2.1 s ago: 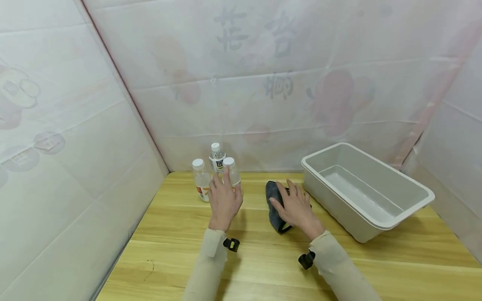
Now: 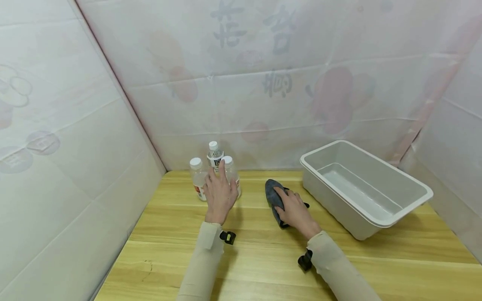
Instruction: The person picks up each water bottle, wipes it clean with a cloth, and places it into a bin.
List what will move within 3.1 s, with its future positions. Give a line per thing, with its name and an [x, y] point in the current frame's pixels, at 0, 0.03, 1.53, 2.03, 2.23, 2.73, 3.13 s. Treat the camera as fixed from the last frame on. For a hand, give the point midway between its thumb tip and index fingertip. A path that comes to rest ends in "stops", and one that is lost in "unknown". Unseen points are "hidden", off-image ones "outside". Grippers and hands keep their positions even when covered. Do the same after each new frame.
clear bottle with white cap and orange-marked label: [231, 177] [231, 177] [232, 177] [235, 177] [237, 178] [242, 181] [245, 183]
dark gray cloth: [275, 200] [275, 200] hidden [280, 183] [279, 179] [279, 176] [277, 173]
left hand: [234, 170] [234, 169] [240, 171] [242, 170] [244, 170] [248, 172] [252, 173]

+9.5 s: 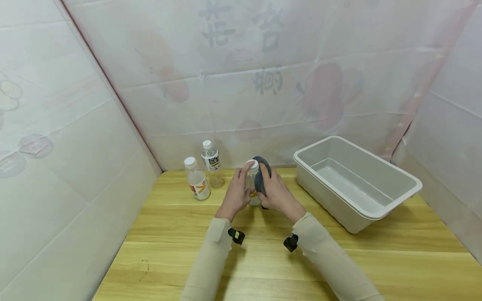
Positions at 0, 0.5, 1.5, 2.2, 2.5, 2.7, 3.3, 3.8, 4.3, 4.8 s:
dark gray cloth: [261, 178] [262, 178] [262, 181] [263, 185] [262, 186] [262, 187] [263, 190] stops
right hand: [266, 178] [266, 179] [267, 181] [268, 185] [268, 186] [269, 186] [269, 188] stops

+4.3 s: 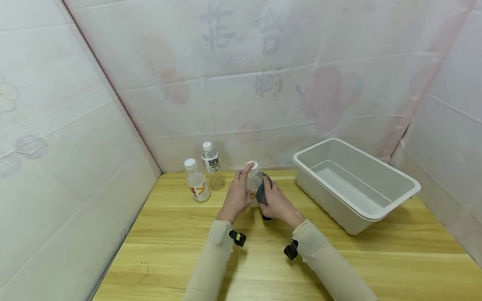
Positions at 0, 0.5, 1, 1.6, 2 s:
dark gray cloth: [263, 192] [263, 195] [264, 199] [269, 188] [272, 177]
right hand: [269, 191] [270, 192] [270, 197] [277, 186] [279, 177]

